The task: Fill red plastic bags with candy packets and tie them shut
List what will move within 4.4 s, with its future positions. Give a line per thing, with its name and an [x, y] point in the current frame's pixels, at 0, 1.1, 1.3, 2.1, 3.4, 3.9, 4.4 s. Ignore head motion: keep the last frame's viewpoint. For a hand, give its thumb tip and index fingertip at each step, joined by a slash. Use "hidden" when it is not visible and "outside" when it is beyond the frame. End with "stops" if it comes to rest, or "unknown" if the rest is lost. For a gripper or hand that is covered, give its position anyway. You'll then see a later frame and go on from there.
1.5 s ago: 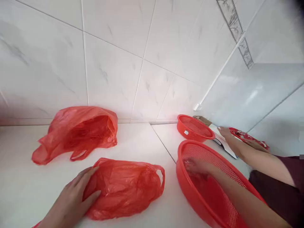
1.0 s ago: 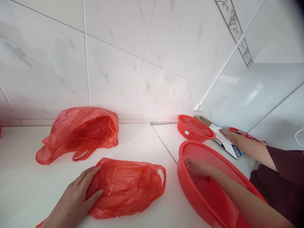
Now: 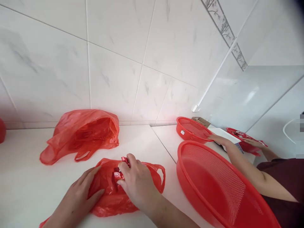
red plastic bag: [116, 190] [125, 184] [125, 183] [121, 182] [123, 178] [125, 179] [126, 181]
left hand: [100, 186]/[101, 168] [96, 186]/[92, 162] [95, 188]/[92, 161] [94, 189]/[91, 162] [91, 189]/[90, 162] [94, 182]/[95, 161] [98, 174]/[90, 163]
right hand: [121, 182]/[122, 171] [152, 156]/[150, 162] [149, 157]/[148, 161] [139, 166]/[139, 158] [144, 158]/[141, 158] [152, 153]/[147, 153] [155, 153]/[151, 155]

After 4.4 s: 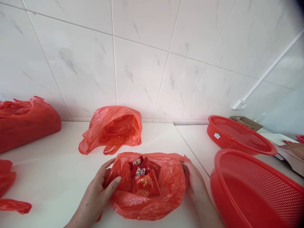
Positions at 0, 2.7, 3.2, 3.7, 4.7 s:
red plastic bag: [148, 187] [144, 185] [141, 182] [139, 184] [143, 183]
right hand: [183, 160]/[177, 161] [176, 162]/[170, 157] [166, 177]/[157, 163] [165, 175]/[158, 165] [207, 133]/[193, 127]

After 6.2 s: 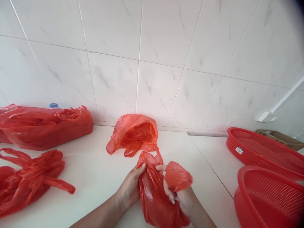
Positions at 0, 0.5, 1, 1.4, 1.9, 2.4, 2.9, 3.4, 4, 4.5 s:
red plastic bag: [158, 196] [156, 202] [162, 207] [158, 204] [159, 206] [160, 209] [169, 207] [178, 200] [170, 193] [87, 211]
left hand: [147, 162]/[153, 164] [162, 176]/[156, 177] [167, 198]/[161, 165] [157, 166]/[165, 181] [155, 167]/[162, 172] [162, 190]/[165, 190] [163, 202]/[176, 197] outside [173, 212]/[173, 177] [91, 185]/[105, 181]
right hand: [169, 172]/[160, 172] [151, 195]/[153, 185] [160, 173]/[162, 183] [168, 172]/[160, 186] [167, 174]/[164, 189] [163, 181]/[160, 172] [172, 172]/[172, 166] [178, 163]/[180, 163] [172, 180]/[165, 179] [179, 166]/[175, 164]

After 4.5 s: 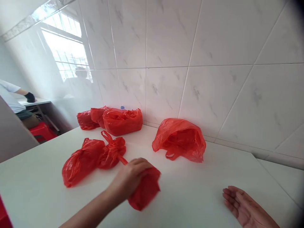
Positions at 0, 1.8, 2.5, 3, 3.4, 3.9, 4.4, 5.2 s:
red plastic bag: [144, 188] [115, 179] stops
red plastic bag of spare bags: [180, 139] [190, 149] [194, 157] [190, 153] [191, 159] [202, 150] [203, 148] [188, 139]
red plastic bag: hidden hidden hidden [178, 183] [162, 199] [184, 200] [198, 201] outside
left hand: [146, 170]/[155, 171] [201, 171]/[201, 172] [187, 164]/[190, 165] [186, 163]/[193, 170] [168, 182]/[182, 192] [183, 177]/[190, 151] [202, 205]/[208, 195] [176, 145]/[174, 139]
right hand: [238, 193]/[230, 188] [202, 193]/[200, 178] [206, 183]/[216, 169] [207, 168]/[202, 163] unknown

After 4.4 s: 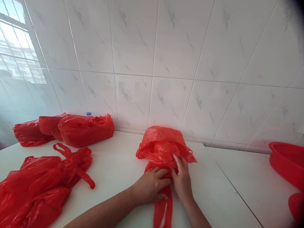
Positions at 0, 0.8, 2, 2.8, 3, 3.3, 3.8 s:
red plastic bag of spare bags: [164, 146] [156, 140] stops
red plastic bag: [162, 193] [197, 202] [171, 184] [194, 184] [187, 188] [192, 184] [190, 187]
left hand: [166, 196]/[170, 185] [147, 147]/[145, 142] unknown
right hand: [174, 166]/[175, 156] [227, 186]/[220, 188] [170, 206]/[175, 188] [232, 193]/[235, 192] [214, 194]/[214, 188] [219, 198]/[216, 189] [223, 207]/[215, 201]

